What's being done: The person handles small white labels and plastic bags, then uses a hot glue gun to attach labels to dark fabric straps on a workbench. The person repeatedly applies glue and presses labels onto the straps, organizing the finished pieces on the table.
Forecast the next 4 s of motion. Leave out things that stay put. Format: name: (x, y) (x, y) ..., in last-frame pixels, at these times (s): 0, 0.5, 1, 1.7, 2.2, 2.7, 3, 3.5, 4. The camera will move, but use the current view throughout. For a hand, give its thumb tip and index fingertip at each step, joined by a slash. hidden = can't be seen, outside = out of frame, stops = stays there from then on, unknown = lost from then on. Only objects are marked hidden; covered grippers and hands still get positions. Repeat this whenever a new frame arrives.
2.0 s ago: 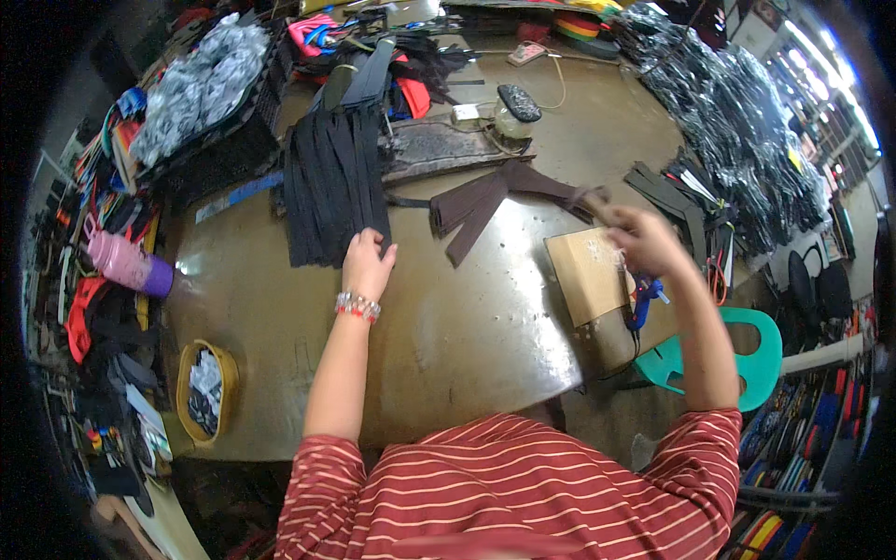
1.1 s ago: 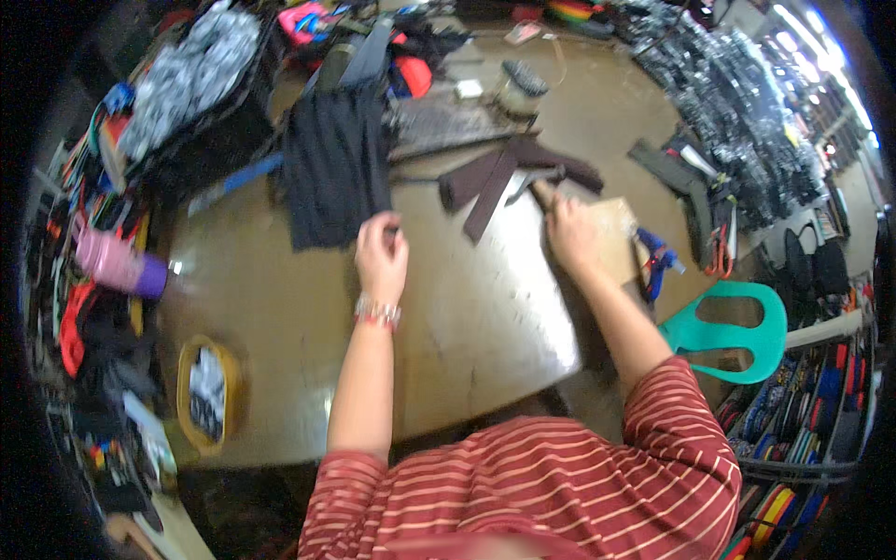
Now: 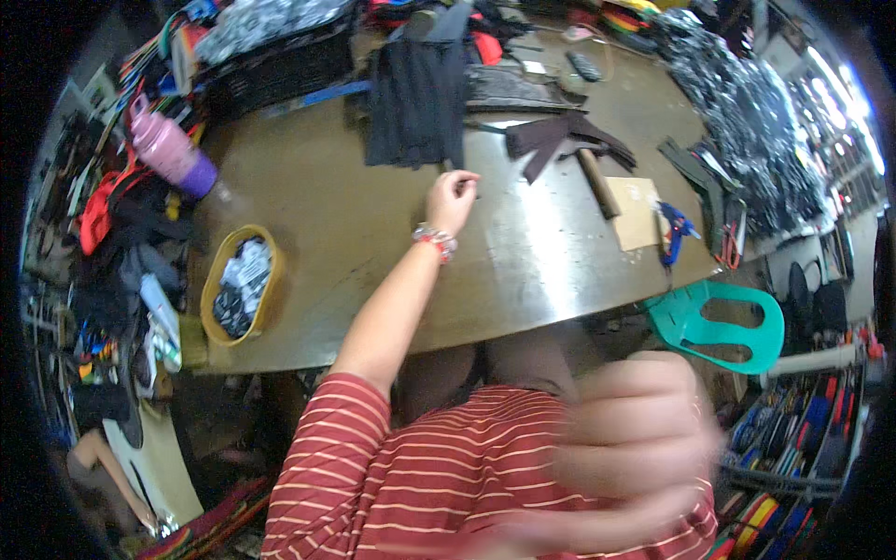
narrow black strap: (449, 137) (448, 142) (508, 207) (490, 236) stops
left hand: (472, 180)/(473, 178) (461, 179)/(467, 174) (500, 248)/(520, 247) (492, 268)/(486, 263) (471, 410)/(479, 407) (462, 410)/(472, 408) (425, 420)/(425, 419) (489, 382)/(473, 380) (483, 349)/(472, 341)
right hand: (532, 498)/(501, 506) (511, 327)/(504, 303) (535, 308)/(531, 301) (547, 343)/(545, 325) (590, 497)/(596, 484) (596, 473)/(600, 467) (611, 445)/(618, 441) (633, 412)/(642, 408) (629, 383)/(627, 376)

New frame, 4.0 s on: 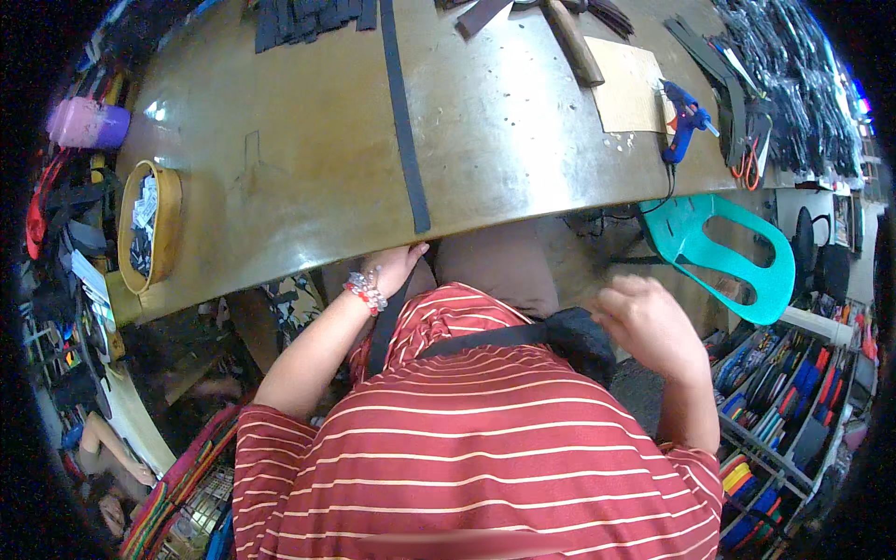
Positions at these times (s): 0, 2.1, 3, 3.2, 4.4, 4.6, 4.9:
yellow oval basket of labels: (147, 225) (147, 225) (147, 225) (147, 225) (140, 226) (187, 164) (243, 101)
left hand: (425, 248)/(415, 239) (408, 147)/(404, 108) (343, 323)/(334, 320) (357, 318)/(344, 314) (174, 189)/(159, 185) (238, 150)/(231, 143) (346, 93)/(338, 56)
right hand: (601, 319)/(599, 308) (430, 248)/(423, 223) (493, 278)/(495, 268) (456, 248)/(450, 232) (438, 244)/(440, 234) (438, 243)/(441, 233) (430, 247)/(433, 234)

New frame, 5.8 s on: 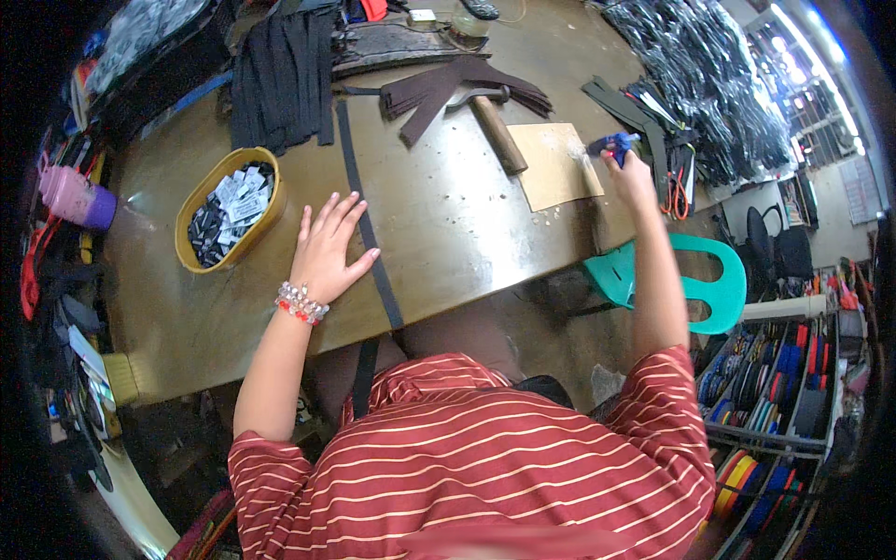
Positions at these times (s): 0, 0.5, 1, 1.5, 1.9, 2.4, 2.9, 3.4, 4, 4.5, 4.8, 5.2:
blue hot glue gun: (613, 146) (418, 208) (406, 205) (613, 159) (600, 175) (600, 175) (600, 175) (600, 175) (425, 205) (408, 214) (397, 190) (604, 165)
brown V-shaped strap: hidden hidden hidden hidden (455, 74) (377, 74) (361, 222) (373, 220) (335, 232) stops
left hand: (374, 253)/(361, 204) (384, 251)/(359, 189) (385, 251)/(352, 183) (376, 258)/(347, 187) (377, 262)/(349, 192) (342, 194)/(309, 141) (347, 226)/(337, 232) (360, 242)/(372, 218) (356, 232)/(351, 205) (360, 234)/(352, 201) (360, 237)/(353, 204) (387, 402)/(374, 400)
right hand: (599, 158)/(614, 159) (427, 229)/(435, 202) (411, 225)/(428, 198) (586, 159)/(594, 170) (501, 128)/(510, 118) (403, 112)/(410, 101) (389, 215)/(385, 204) (561, 180)/(592, 180) (438, 218)/(459, 196) (419, 233)/(435, 207) (405, 211)/(428, 185) (585, 164)/(593, 164)

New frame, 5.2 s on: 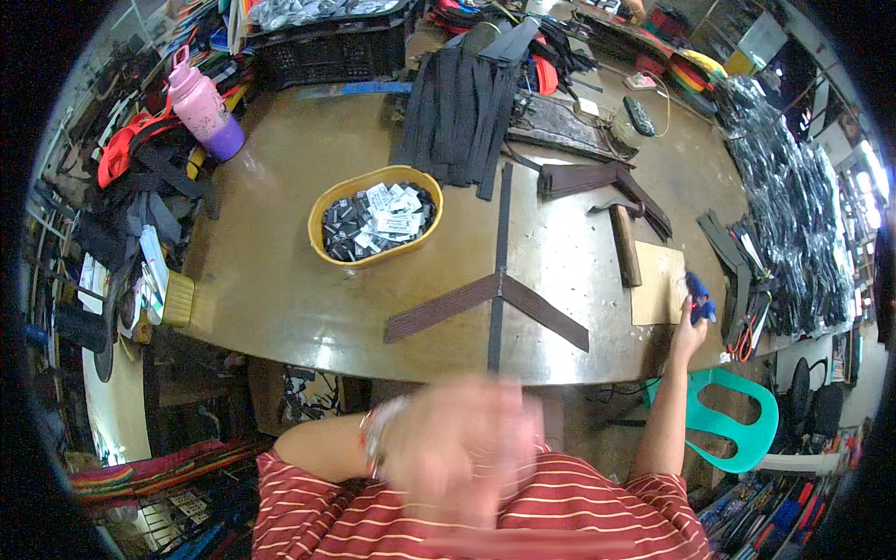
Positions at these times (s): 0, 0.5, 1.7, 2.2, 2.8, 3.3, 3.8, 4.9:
small black label: hidden hidden (423, 233) (468, 242) (516, 259) (505, 283) stops
small white label: hidden hidden (410, 263) (452, 246) (433, 266) hidden hidden hidden
left hand: (506, 450)/(526, 448) (357, 198)/(352, 191) (408, 242)/(402, 222) (394, 215)/(391, 202) (428, 249)/(423, 241) (479, 379)/(494, 354) (489, 328)/(501, 319) (498, 262)/(486, 259)
right hand: (682, 292)/(688, 294) (590, 345)/(613, 327) (443, 249)/(441, 239) (477, 240)/(478, 240) (520, 260)/(521, 258) (509, 280)/(516, 271) (521, 309)/(510, 295) (516, 314)/(507, 295)

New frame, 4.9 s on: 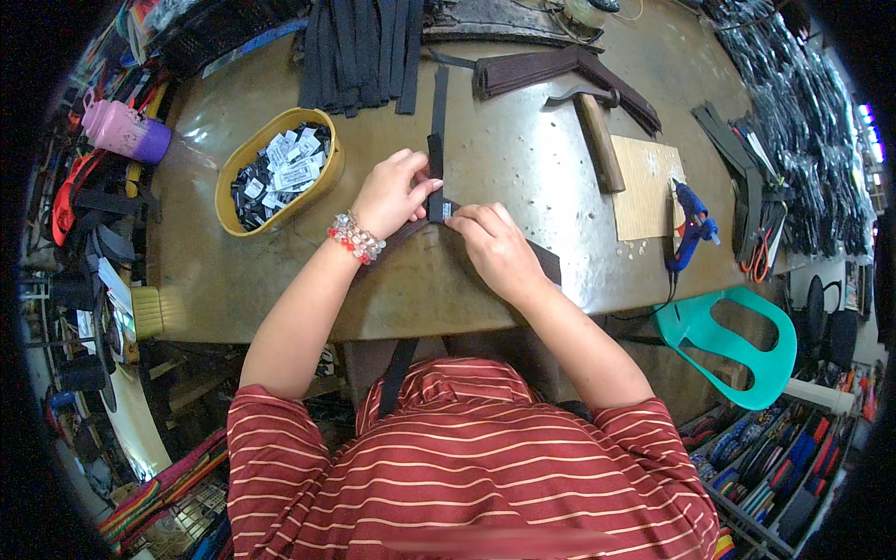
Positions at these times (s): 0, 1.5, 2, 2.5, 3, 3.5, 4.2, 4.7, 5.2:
wooden-handled hammer: (596, 137) (537, 249) (574, 156) (589, 180) stops
narrow black strap: (435, 175) (486, 179) (520, 199) (427, 158) (458, 204) (451, 244) (443, 259) stops
brown V-shaped strap: (428, 214) (428, 214) (481, 253) (442, 214) (459, 236) (458, 245) (441, 250) stops
small black label: (447, 211) (494, 236) hidden hidden hidden hidden hidden hidden hidden
small white printed label: hidden hidden hidden hidden hidden hidden hidden (395, 220) (462, 295)
left hand: (438, 183)/(423, 182) (509, 318)/(504, 261) (462, 263)/(467, 247) (459, 260)/(439, 206) (448, 217)/(452, 203) (450, 247)/(453, 245) (289, 162)/(289, 145) (359, 223)/(363, 207) (439, 301)/(441, 275)
right hand: (470, 241)/(453, 220) (526, 276)/(519, 230) (580, 184)/(587, 156) (463, 186)/(486, 175) (469, 226)/(477, 219) (480, 240)/(471, 221) (488, 236)/(479, 220) (413, 232)/(412, 213) (462, 301)/(458, 280)

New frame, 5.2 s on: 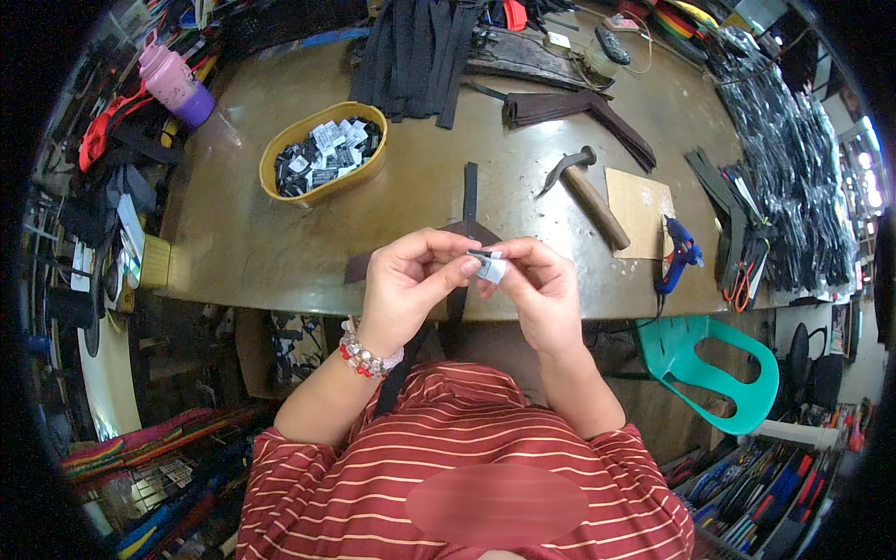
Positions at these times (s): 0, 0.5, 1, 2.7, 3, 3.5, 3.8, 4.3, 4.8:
wooden-handled hammer: (592, 203) (592, 203) (592, 203) (592, 203) (592, 203) (592, 203) (592, 203) (592, 203) (539, 269)
narrow black strap: (469, 213) (469, 213) (469, 213) (469, 213) (469, 213) (469, 213) (463, 251) (487, 222) (484, 213)
blue hot glue gun: (680, 252) (680, 252) (690, 218) (677, 253) stops
small white printed label: (489, 266) (481, 258) (440, 204) (463, 287) (463, 230) (465, 231) (466, 232) (464, 244) (461, 256)
left hand: (469, 269)/(474, 247) (455, 254)/(461, 243) (425, 207)/(432, 205) (458, 273)/(459, 271) (456, 227)/(446, 226) (446, 243)/(460, 230) (446, 253)/(458, 243) (451, 254)/(466, 242) (481, 344)/(489, 282)
right hand: (488, 270)/(486, 254) (542, 258)/(545, 252) (671, 224)/(691, 226) (468, 281)/(475, 279) (488, 242)/(486, 229) (488, 254)/(480, 236) (484, 247)/(468, 239) (494, 183)/(504, 173) (544, 286)/(533, 244)

